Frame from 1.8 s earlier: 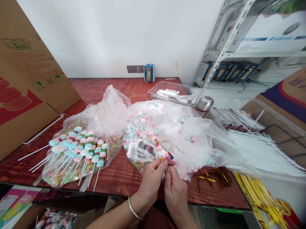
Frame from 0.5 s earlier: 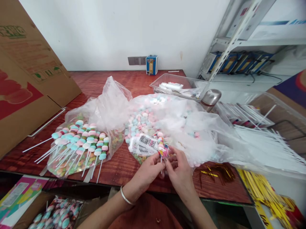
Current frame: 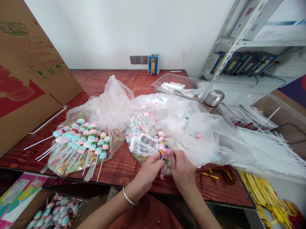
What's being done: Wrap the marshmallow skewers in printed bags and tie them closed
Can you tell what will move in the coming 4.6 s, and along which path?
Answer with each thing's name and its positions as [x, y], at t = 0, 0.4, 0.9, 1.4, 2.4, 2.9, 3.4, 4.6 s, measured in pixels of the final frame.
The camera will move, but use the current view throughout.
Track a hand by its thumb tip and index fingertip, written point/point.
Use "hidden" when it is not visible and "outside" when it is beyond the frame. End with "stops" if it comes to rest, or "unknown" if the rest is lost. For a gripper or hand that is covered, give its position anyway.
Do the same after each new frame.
left hand: [166, 162]/[167, 165] [167, 161]/[167, 166] [163, 154]/[160, 146] [164, 156]/[167, 156] [158, 149]/[160, 152] [165, 151]/[166, 155] [164, 155]/[169, 158] [162, 157]/[160, 155]
right hand: [172, 155]/[170, 155] [167, 156]/[164, 152] [167, 155]/[166, 155] [168, 153]/[167, 151] [169, 162]/[163, 159] [162, 164]/[160, 167] [165, 154]/[163, 155] [209, 189]/[206, 191]

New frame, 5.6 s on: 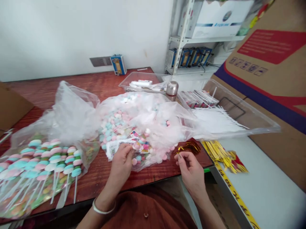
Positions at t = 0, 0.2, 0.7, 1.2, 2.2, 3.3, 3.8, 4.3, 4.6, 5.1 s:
marshmallow skewer in printed bag: [129, 140] [152, 143] [150, 139] [146, 131] [146, 133] [122, 155] [132, 171] hidden hidden hidden
gold twist tie: [179, 153] [152, 151] [144, 147] [143, 145] [143, 145] hidden hidden hidden hidden hidden
left hand: [135, 149]/[137, 155] [139, 149]/[144, 152] [139, 148]/[145, 146] [140, 143]/[143, 144] [137, 148]/[141, 139] [87, 150]/[140, 144] [133, 175]/[141, 165] outside [123, 196]/[131, 185] [128, 140]/[132, 137]
right hand: [179, 156]/[177, 157] [156, 158]/[155, 159] [145, 149]/[145, 152] [145, 143]/[145, 149] [140, 144]/[142, 149] unknown

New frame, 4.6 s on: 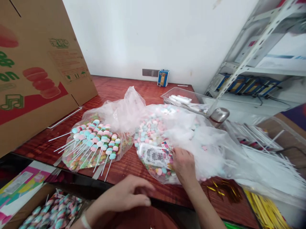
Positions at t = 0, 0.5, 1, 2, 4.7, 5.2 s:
printed clear wrapper bag: [157, 155] [165, 151] [164, 153] [159, 152] [143, 150] [146, 151]
left hand: [150, 200]/[157, 193] [167, 149]/[169, 148] [163, 148]/[159, 154] [156, 145]/[155, 148] [146, 139]/[146, 143] [148, 141]/[149, 144]
right hand: [174, 151]/[171, 152] [179, 152]/[181, 150] [179, 151]/[176, 163] [172, 162]/[166, 155] [168, 193]/[167, 191] [169, 189]/[166, 189]

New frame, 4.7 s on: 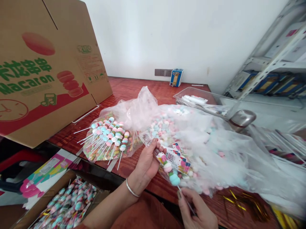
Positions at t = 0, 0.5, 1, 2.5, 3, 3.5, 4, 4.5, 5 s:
printed clear wrapper bag: [154, 149] [157, 150] [160, 154] [162, 153] [165, 157] [164, 152] [163, 152] [161, 148] [165, 151]
pastel marshmallow skewer: [170, 172] [170, 171] [168, 169] [167, 162] [170, 165] [169, 162] [169, 160] [167, 160] [170, 160]
left hand: [157, 138]/[157, 142] [160, 140]/[161, 144] [163, 141]/[163, 144] [167, 143]/[165, 144] [168, 144]/[168, 146] [165, 143]/[168, 144] [164, 143]/[169, 147] [162, 141]/[166, 144] [166, 144]/[169, 147]

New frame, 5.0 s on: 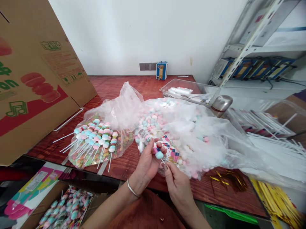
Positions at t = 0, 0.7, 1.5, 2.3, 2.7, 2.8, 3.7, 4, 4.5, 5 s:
printed clear wrapper bag: [153, 146] [154, 149] [154, 151] [156, 150] [156, 151] [156, 151] [166, 145] [168, 147] [163, 148] [163, 146]
pastel marshmallow skewer: [158, 153] [159, 157] [159, 157] [158, 155] [158, 156] [158, 155] [167, 148] [169, 149] [164, 150] [164, 149]
left hand: [154, 138]/[157, 140] [153, 138]/[156, 145] [153, 137]/[155, 139] [151, 136]/[156, 139] [157, 137]/[155, 141] [157, 137]/[157, 140] [166, 159]/[168, 160] [168, 158]/[170, 158] [171, 158]/[173, 163] [169, 156]/[170, 157]
right hand: [166, 166]/[161, 167] [164, 168]/[162, 167] [165, 168]/[162, 167] [165, 167]/[162, 172] [164, 168]/[159, 169] [165, 167]/[160, 170] [172, 165]/[168, 168] [174, 164]/[169, 166] [172, 166]/[167, 167] [170, 166]/[164, 166]

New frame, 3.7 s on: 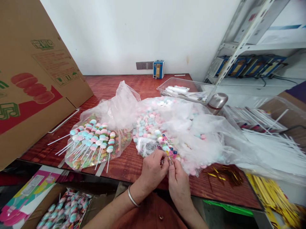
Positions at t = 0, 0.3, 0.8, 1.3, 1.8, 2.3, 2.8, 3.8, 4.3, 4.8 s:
printed clear wrapper bag: [164, 144] [166, 145] [161, 146] [161, 145] [161, 145] [162, 145] [167, 153] [164, 147] [167, 147] [164, 150]
pastel marshmallow skewer: [164, 146] [167, 148] [161, 148] [161, 147] [161, 148] [163, 149] [166, 156] [162, 149] [165, 148] [162, 152]
gold twist tie: hidden hidden hidden hidden hidden hidden hidden [218, 177] [218, 177] [196, 177]
left hand: [164, 157]/[166, 159] [166, 157]/[168, 156] [169, 156]/[171, 161] [167, 154]/[168, 155] [165, 153]/[166, 152] [167, 158]/[169, 162] [171, 165]/[170, 165] [160, 155]/[159, 160] [158, 153]/[159, 157] [158, 154]/[159, 158]
right hand: [170, 163]/[166, 166] [171, 162]/[167, 164] [170, 164]/[165, 165] [168, 164]/[162, 165] [167, 165]/[161, 166] [169, 159]/[167, 166] [169, 166]/[165, 180] [218, 184]/[213, 185] [202, 185]/[201, 190] [194, 183]/[192, 186]

